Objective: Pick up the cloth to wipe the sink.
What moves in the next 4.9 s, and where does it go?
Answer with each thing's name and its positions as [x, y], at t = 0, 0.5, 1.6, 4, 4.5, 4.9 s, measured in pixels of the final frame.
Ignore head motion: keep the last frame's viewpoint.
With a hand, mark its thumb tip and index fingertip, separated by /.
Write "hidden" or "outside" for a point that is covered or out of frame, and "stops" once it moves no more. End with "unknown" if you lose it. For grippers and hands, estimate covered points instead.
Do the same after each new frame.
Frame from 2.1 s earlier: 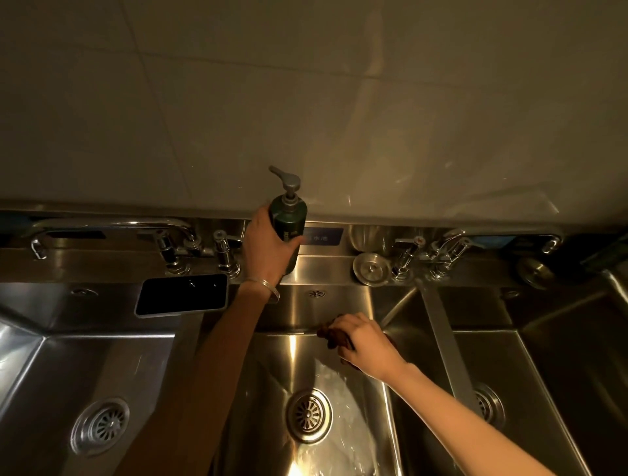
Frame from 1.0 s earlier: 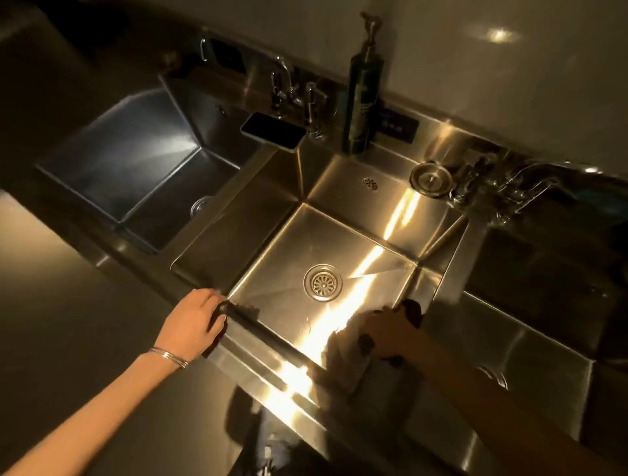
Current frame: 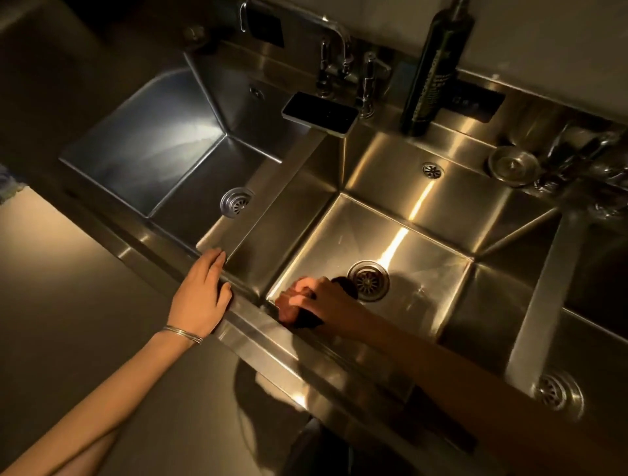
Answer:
reddish-brown cloth: [309, 304] [266, 283] [275, 299] [358, 345] [334, 343] [252, 257]
left hand: [227, 283]/[220, 254] [221, 283]/[222, 254] [224, 279]/[223, 254] [294, 322]/[289, 333] [252, 269]/[253, 255] [193, 244]/[220, 219]
right hand: [301, 314]/[295, 298] [263, 298]/[253, 294] [278, 303]/[264, 297] [345, 351]/[339, 362] [321, 338]/[320, 328] [249, 245]/[268, 231]

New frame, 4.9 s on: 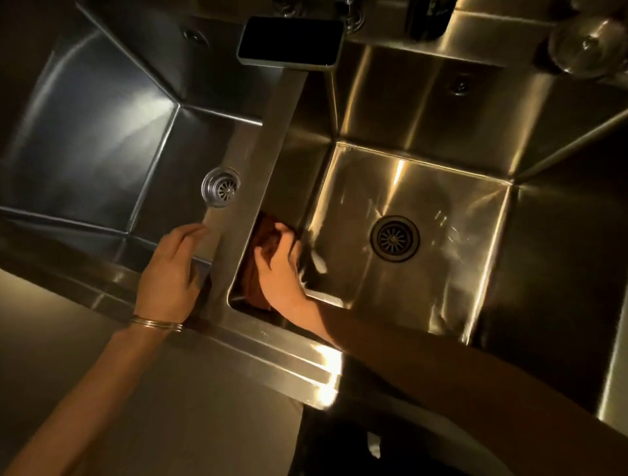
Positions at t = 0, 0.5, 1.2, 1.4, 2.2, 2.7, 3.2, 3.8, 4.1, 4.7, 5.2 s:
reddish-brown cloth: [261, 263] [293, 244] [303, 148] [317, 141] [355, 164] [395, 149] [431, 190] [400, 117] [388, 124] [426, 78] [495, 113]
left hand: [185, 273]/[206, 231] [259, 203]/[262, 177] [270, 194]/[262, 172] [267, 195]/[263, 170] [268, 192]/[267, 170] [270, 195]/[268, 171] [302, 173]/[311, 167] [313, 171]/[319, 172] [315, 176]/[319, 181] [316, 173]/[318, 182] [313, 173]/[314, 181]
right hand: [253, 251]/[270, 225] [290, 228]/[300, 212] [306, 128]/[318, 112] [322, 125]/[333, 117] [338, 167]/[340, 147] [390, 175]/[380, 146] [432, 214]/[429, 180] [398, 147]/[383, 106] [378, 134]/[367, 128] [419, 96]/[409, 73] [488, 131]/[481, 105]

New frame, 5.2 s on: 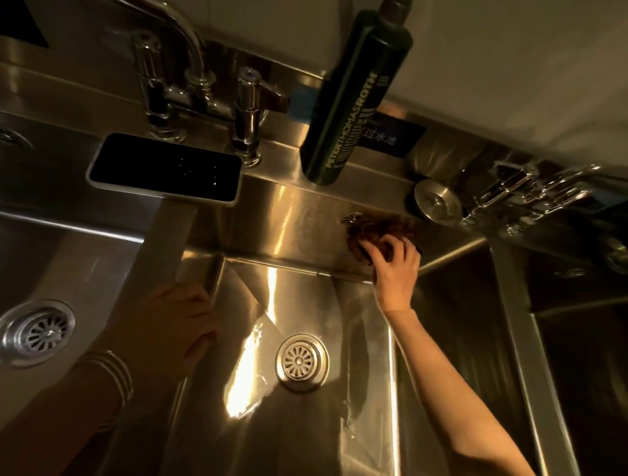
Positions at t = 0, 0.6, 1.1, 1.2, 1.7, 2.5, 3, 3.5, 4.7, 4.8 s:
reddish-brown cloth: [381, 243] [407, 256] [391, 278] [402, 278] [334, 284] [321, 243] [304, 261] [350, 362] [404, 326] [405, 324]
left hand: [210, 336]/[210, 340] [207, 326]/[206, 332] [209, 335]/[209, 337] [207, 335]/[209, 337] [206, 330]/[204, 332] [206, 336]/[203, 341] [206, 336]/[199, 343] [193, 347]/[198, 338] [410, 330]/[435, 315] unknown
right hand: [377, 258]/[369, 236] [404, 268]/[406, 251] [390, 296]/[392, 279] [401, 297]/[405, 279] [343, 280]/[354, 274] [312, 260]/[314, 235] [301, 274]/[298, 254] [354, 388]/[350, 353] outside unknown

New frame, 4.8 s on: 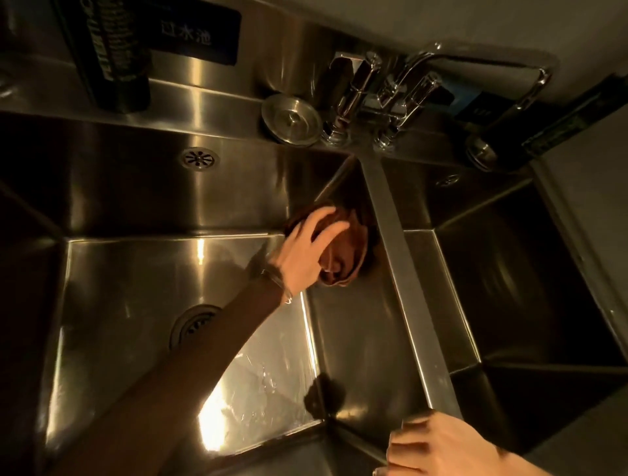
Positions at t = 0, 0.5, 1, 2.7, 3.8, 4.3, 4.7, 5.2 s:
reddish-brown cloth: [301, 267] [310, 256] [332, 275] hidden hidden [291, 349] [280, 322] [270, 297]

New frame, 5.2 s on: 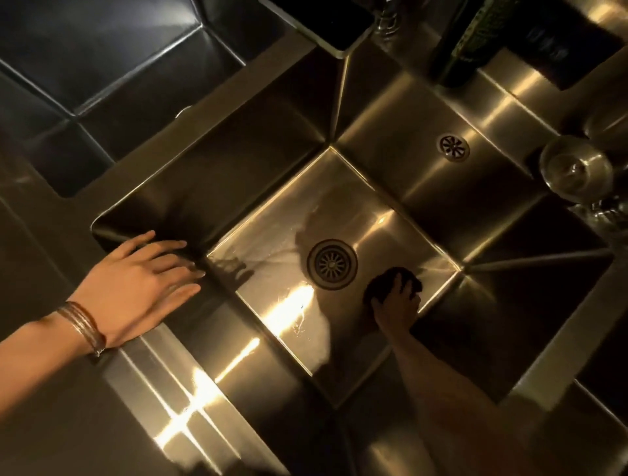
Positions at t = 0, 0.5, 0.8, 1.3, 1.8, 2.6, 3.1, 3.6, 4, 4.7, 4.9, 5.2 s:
reddish-brown cloth: [392, 290] [375, 257] [406, 242] [312, 189] [265, 239] [285, 281] [299, 309] [314, 301] [303, 271] [289, 236] [285, 226] [376, 235]
left hand: [196, 281]/[196, 277] [182, 258]/[190, 270] [180, 256]/[190, 266] [181, 252]/[189, 268] [180, 254]/[186, 270] [178, 259]/[180, 269] [179, 260]/[177, 271] [178, 261]/[173, 273] [177, 260]/[173, 275] [178, 261]/[175, 273] [180, 247]/[175, 273] [178, 263]/[175, 274]
right hand: [372, 299]/[399, 275] [364, 278]/[378, 247] [402, 219]/[421, 237] [293, 189]/[303, 175] [239, 256]/[234, 235] unknown

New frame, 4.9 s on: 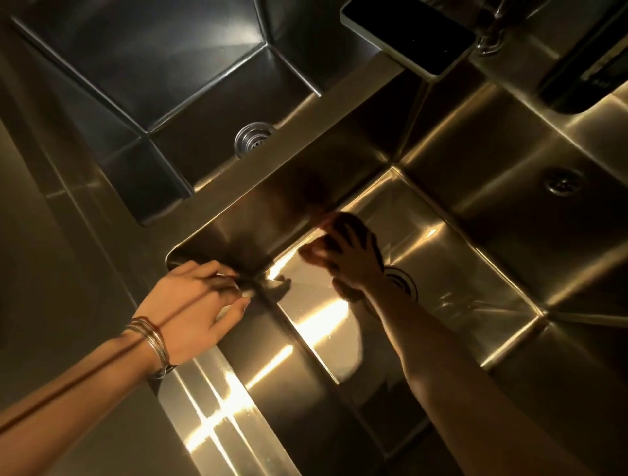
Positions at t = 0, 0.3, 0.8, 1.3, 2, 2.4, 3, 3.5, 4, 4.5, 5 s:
reddish-brown cloth: [341, 250] [440, 266] [405, 364] [389, 409] outside outside [204, 391] outside outside outside outside
left hand: [252, 287]/[240, 307] [246, 300]/[240, 307] [244, 301]/[236, 313] [247, 305]/[223, 317] [253, 293]/[242, 299] [232, 303]/[256, 298] [110, 293]/[166, 274] outside outside outside outside
right hand: [320, 263]/[317, 242] [414, 266]/[427, 245] [371, 342]/[407, 332] [342, 426]/[357, 407] outside outside [147, 390]/[178, 355] outside outside outside outside

